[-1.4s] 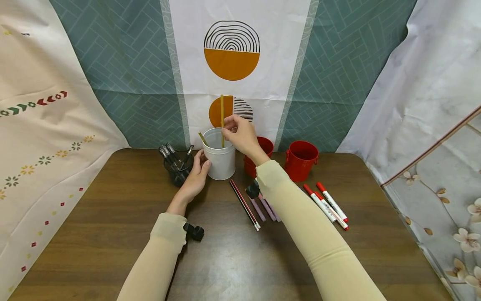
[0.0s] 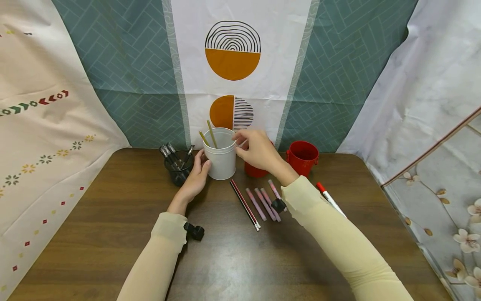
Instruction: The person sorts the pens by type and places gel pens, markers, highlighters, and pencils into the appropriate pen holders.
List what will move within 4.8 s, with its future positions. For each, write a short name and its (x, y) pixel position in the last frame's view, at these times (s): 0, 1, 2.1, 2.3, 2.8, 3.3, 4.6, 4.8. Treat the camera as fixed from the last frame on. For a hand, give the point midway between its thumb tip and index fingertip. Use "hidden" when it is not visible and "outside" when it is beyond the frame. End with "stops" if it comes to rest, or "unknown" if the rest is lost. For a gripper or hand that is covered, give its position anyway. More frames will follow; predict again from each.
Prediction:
black striped pencil: (244, 207) (244, 207) (240, 201) (240, 200) (237, 200) (241, 197) (241, 155) (241, 144)
right hand: (232, 144) (238, 183) (238, 203) (240, 204) (237, 204) (237, 194) (238, 154) (238, 143)

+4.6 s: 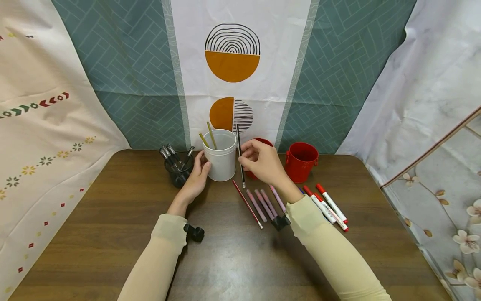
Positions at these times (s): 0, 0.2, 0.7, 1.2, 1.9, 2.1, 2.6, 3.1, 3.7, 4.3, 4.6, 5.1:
black striped pencil: (240, 156) (241, 145) (237, 122) (228, 114) (225, 124) (225, 125) (217, 138) stops
right hand: (238, 155) (238, 144) (235, 122) (225, 115) (223, 124) (222, 126) (222, 129) (229, 130) (243, 149) (245, 169) (245, 176) (244, 182)

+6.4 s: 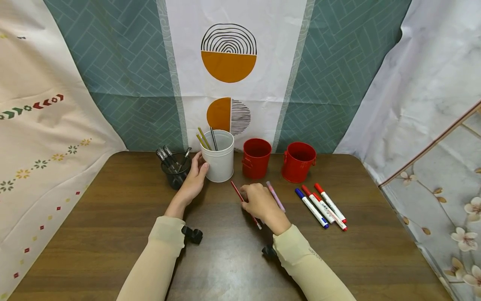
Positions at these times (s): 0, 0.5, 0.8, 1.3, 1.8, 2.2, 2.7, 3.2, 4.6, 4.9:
red striped pencil: (245, 203) (243, 202) (243, 202) (245, 202) (246, 193) (245, 184) (245, 162) (237, 131) (221, 123) (221, 127)
right hand: (238, 197) (241, 202) (241, 200) (241, 199) (242, 191) (242, 183) (242, 163) (234, 131) (218, 124) (217, 127)

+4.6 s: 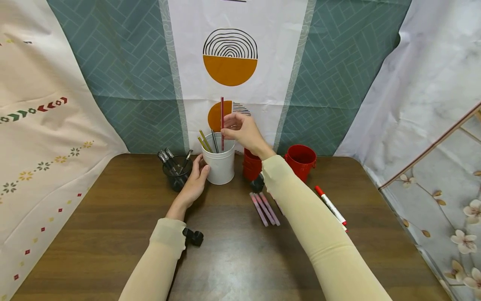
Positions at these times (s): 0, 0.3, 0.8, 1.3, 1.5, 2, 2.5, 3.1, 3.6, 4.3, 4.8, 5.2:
red striped pencil: (222, 125) (222, 130) (214, 142) stops
right hand: (219, 126) (219, 129) (226, 128) (244, 136) (252, 142) (275, 151) (295, 162) (304, 176) (302, 193) (293, 206) (291, 209) (288, 208)

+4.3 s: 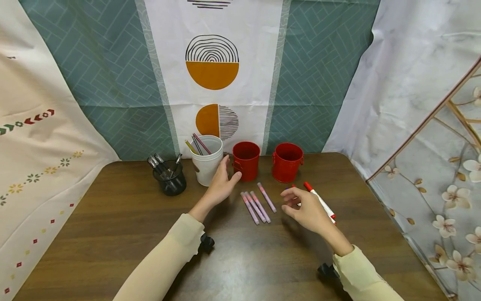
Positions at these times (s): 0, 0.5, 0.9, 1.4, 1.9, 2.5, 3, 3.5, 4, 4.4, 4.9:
right hand: (281, 203) (278, 206) (276, 205) (271, 205) (272, 204) (267, 205) (257, 203) (248, 200) (249, 205) (245, 210) (243, 210)

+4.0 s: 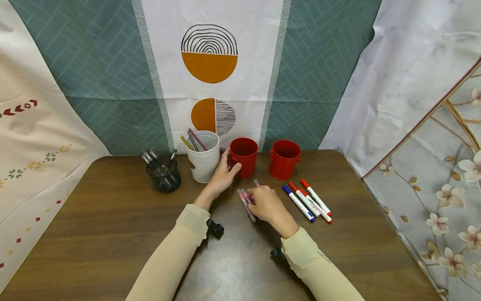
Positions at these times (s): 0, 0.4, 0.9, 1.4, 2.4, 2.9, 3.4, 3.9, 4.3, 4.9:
pink highlighter: (247, 206) (243, 204) (242, 205) (243, 200) (254, 183) (258, 166) (259, 144) (252, 131) (246, 134) (244, 140)
right hand: (246, 203) (242, 208) (240, 208) (243, 203) (252, 186) (256, 170) (257, 144) (250, 132) (245, 134) (244, 138)

